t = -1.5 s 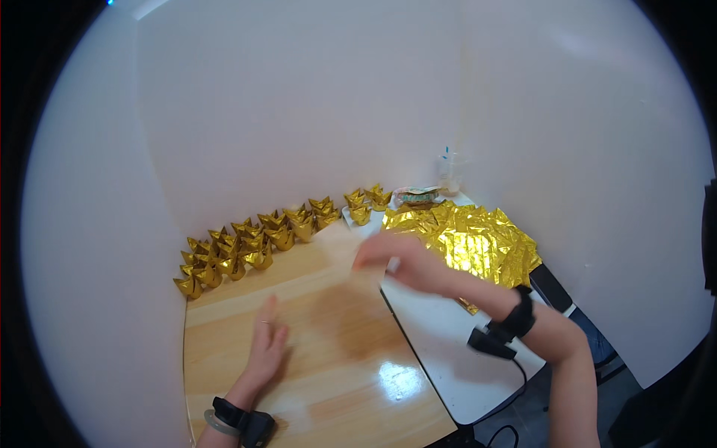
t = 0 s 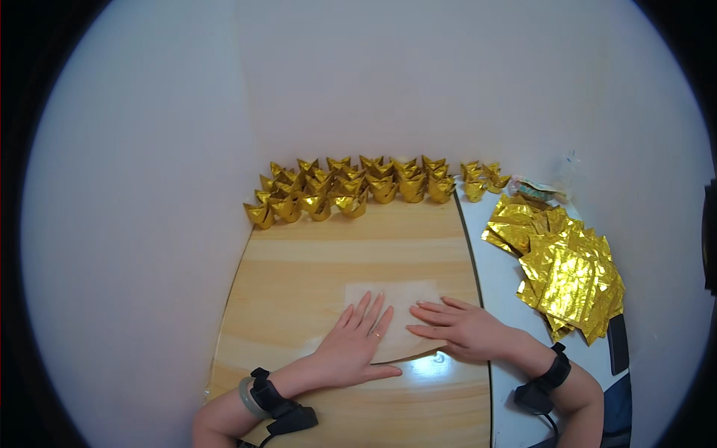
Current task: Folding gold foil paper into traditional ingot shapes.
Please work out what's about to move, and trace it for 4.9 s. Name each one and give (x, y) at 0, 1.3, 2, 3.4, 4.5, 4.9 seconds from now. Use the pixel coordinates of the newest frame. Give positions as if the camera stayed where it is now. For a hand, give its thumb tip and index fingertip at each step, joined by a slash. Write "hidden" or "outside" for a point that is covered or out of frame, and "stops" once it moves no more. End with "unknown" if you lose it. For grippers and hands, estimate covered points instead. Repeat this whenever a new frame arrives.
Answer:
gold foil paper sheet: (398, 320) (404, 316) (406, 313) (405, 307) (414, 320) (412, 324)
left hand: (397, 372)/(389, 308) (371, 324)/(383, 296) (395, 365)/(415, 335) (379, 325)/(380, 300) (373, 329)/(375, 294) (373, 338)/(381, 326)
right hand: (441, 347)/(410, 326) (436, 324)/(431, 275) (420, 376)/(415, 311) (417, 304)/(416, 285) (410, 306)/(402, 298) (417, 308)/(399, 312)

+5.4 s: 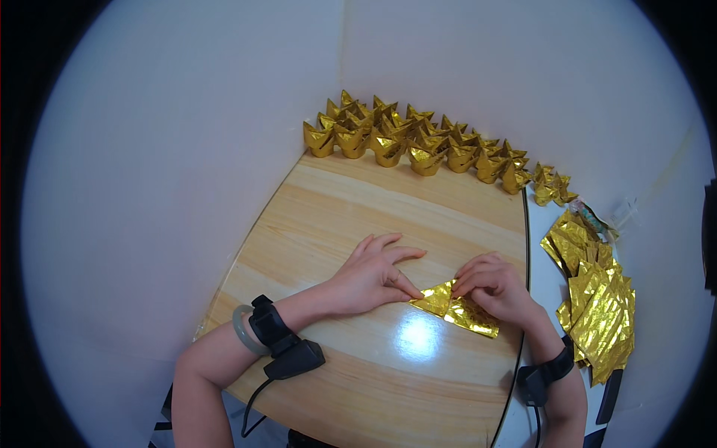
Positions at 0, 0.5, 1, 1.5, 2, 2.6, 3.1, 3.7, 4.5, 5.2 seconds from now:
gold foil paper sheet: (453, 308) (445, 308) (449, 311) (439, 304) (439, 307) (438, 303) (439, 302) (438, 302) (435, 295) (431, 300)
left hand: (405, 304)/(417, 297) (408, 312)/(432, 300) (409, 316)/(437, 306) (405, 315)/(428, 306) (402, 320)/(431, 323) (409, 322)/(442, 330) (406, 321)/(439, 329) (398, 319)/(439, 329) (411, 306)/(413, 296) (409, 321)/(424, 289)
right hand: (472, 294)/(458, 295) (433, 319)/(443, 288) (462, 340)/(457, 296) (464, 334)/(456, 305) (475, 317)/(467, 307) (444, 311)/(453, 283) (447, 293)/(468, 267) (463, 291)/(472, 272) (472, 302)/(468, 293) (442, 327)/(454, 299)

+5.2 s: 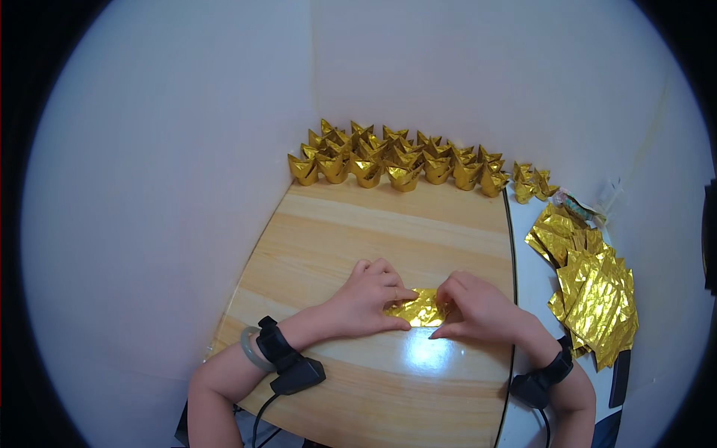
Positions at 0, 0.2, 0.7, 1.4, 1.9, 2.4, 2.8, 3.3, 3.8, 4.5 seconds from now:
gold foil paper sheet: (422, 307) (422, 312) (426, 307) (425, 313) (428, 312) (418, 317) (423, 315) (422, 312) (434, 309) (435, 322)
left hand: (404, 328)/(416, 297) (409, 340)/(420, 309) (409, 330)/(413, 315) (410, 309)/(413, 302) (414, 317)/(422, 311) (408, 312)/(421, 302) (408, 329)/(425, 310) (410, 324)/(418, 320) (407, 326)/(427, 320) (415, 324)/(417, 317)
right hand: (436, 331)/(444, 303) (437, 334)/(443, 309) (445, 324)/(444, 313) (442, 309)/(441, 296) (442, 305)/(444, 292) (431, 304)/(433, 278) (429, 303)/(431, 276) (427, 308)/(432, 271) (457, 290)/(462, 259) (460, 330)/(445, 316)

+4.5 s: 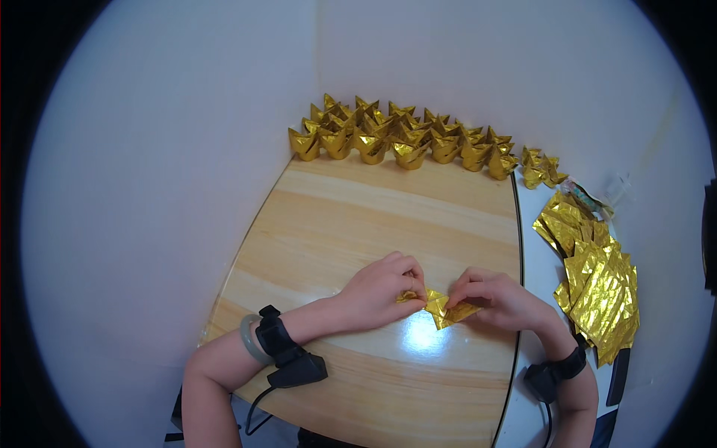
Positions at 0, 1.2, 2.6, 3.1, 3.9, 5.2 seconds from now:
gold foil paper sheet: (438, 308) (431, 313) (417, 307) (416, 307) (409, 302) (425, 306)
left hand: (416, 309)/(419, 302) (426, 303)/(423, 295) (411, 294)/(406, 290) (412, 291)/(409, 287) (402, 292)/(419, 288) (405, 303)/(413, 287)
right hand: (463, 317)/(449, 302) (437, 316)/(445, 296) (439, 323)/(432, 305) (445, 312)/(436, 293) (440, 357)/(432, 282) (438, 340)/(433, 299)

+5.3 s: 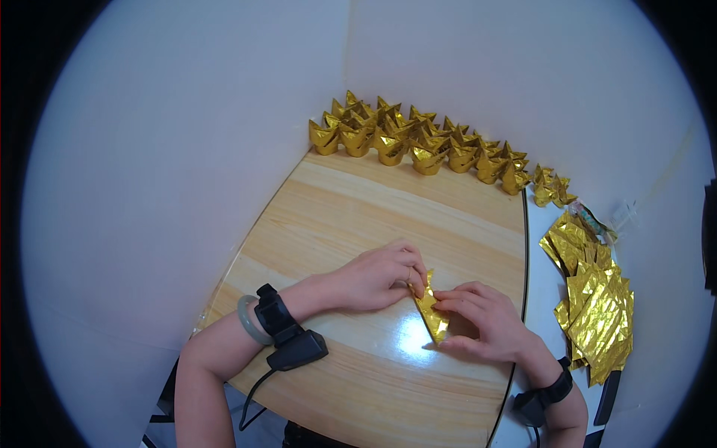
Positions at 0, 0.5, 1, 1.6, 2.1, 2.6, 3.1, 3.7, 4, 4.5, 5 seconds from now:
left hand: (411, 302)/(419, 294) (417, 313)/(424, 302) (420, 318)/(427, 301) (418, 308)/(430, 300) (421, 324)/(427, 301) (423, 324)/(434, 302) (420, 307)/(435, 295) (425, 313)/(430, 312) (423, 315)/(429, 310) (425, 314)/(428, 309) (430, 273)/(441, 286)
right hand: (441, 345)/(440, 308) (441, 328)/(440, 301) (451, 320)/(447, 305) (455, 327)/(448, 312) (458, 330)/(449, 310) (451, 323)/(450, 313) (450, 318)/(451, 301) (453, 326)/(445, 311) (445, 363)/(449, 317) (459, 347)/(453, 297) (447, 343)/(447, 276)

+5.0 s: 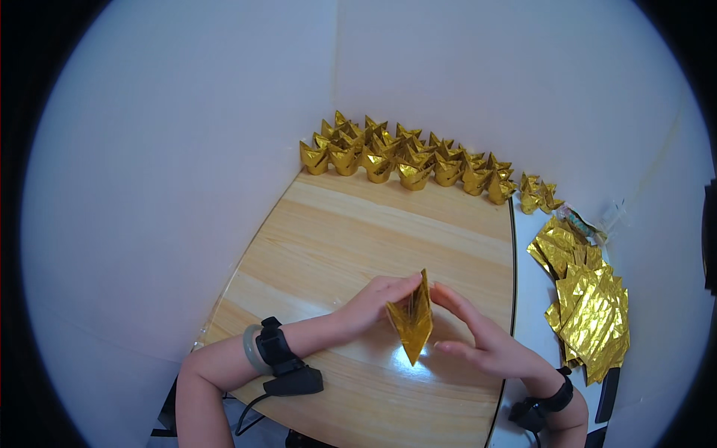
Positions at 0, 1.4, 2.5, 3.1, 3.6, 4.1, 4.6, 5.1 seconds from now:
gold foil paper sheet: (413, 319) (423, 302) (419, 306) (423, 322) (425, 327) (423, 329) (421, 327) (416, 329)
left hand: (417, 284)/(429, 296) (414, 298)/(421, 293) (418, 313)/(423, 304) (401, 314)/(416, 307) (403, 320)/(422, 314) (399, 322)/(420, 325) (402, 322)/(420, 310) (412, 317)/(415, 310)
right hand: (435, 350)/(433, 286) (441, 323)/(453, 310) (444, 334)/(443, 300) (439, 330)/(434, 303) (443, 349)/(429, 329) (446, 339)/(434, 333) (434, 324)/(438, 314) (428, 323)/(427, 314)

